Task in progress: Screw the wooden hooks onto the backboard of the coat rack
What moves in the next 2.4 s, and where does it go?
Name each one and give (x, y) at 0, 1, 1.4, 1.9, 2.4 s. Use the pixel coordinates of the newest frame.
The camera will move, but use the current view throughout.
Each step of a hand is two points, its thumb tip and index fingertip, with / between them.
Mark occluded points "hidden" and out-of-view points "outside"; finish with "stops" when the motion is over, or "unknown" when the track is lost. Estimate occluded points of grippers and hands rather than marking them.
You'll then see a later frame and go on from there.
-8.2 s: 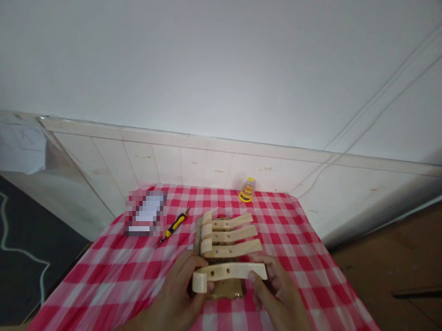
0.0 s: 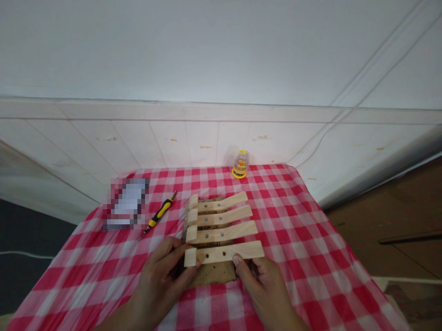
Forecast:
right hand: (234, 253)/(232, 268) (234, 252)/(234, 273) (237, 256)/(236, 271) (257, 217)/(253, 212) (179, 179)/(176, 181)

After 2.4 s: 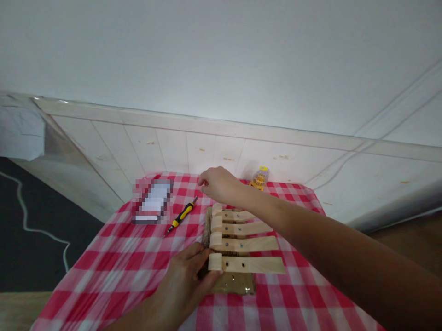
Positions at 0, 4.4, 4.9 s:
left hand: (218, 264)/(217, 266) (212, 280)/(213, 257) unknown

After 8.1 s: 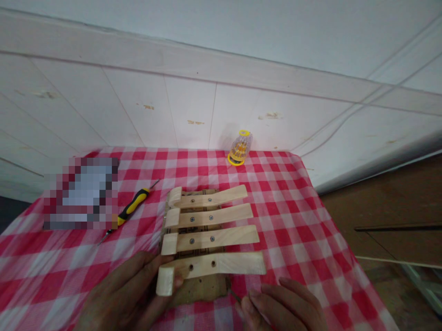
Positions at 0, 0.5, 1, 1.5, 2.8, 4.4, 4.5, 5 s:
small metal screw: hidden (232, 274) (216, 264) (215, 261) (216, 258) (214, 265) stops
yellow and black screwdriver: (131, 208) (131, 208) (131, 208) (131, 208) (131, 208) (131, 208) (131, 207) (121, 190)
left hand: (169, 288)/(172, 264) (173, 286)/(172, 259) (175, 282)/(174, 256) (173, 284)/(176, 259) (174, 286)/(176, 260) (156, 266)/(151, 266) (136, 217)/(133, 213) (121, 206)/(120, 198)

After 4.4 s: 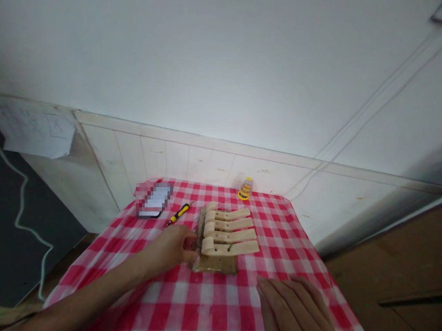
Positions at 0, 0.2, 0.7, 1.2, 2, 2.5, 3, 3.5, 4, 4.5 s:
yellow and black screwdriver: (178, 215) (179, 214) (181, 201) (257, 253) (244, 226) (244, 227) (242, 228) (241, 232) stops
left hand: (194, 248)/(190, 249) (185, 218)/(181, 217) (185, 206)/(182, 204) (244, 272)/(248, 258) (232, 271)/(232, 255) stops

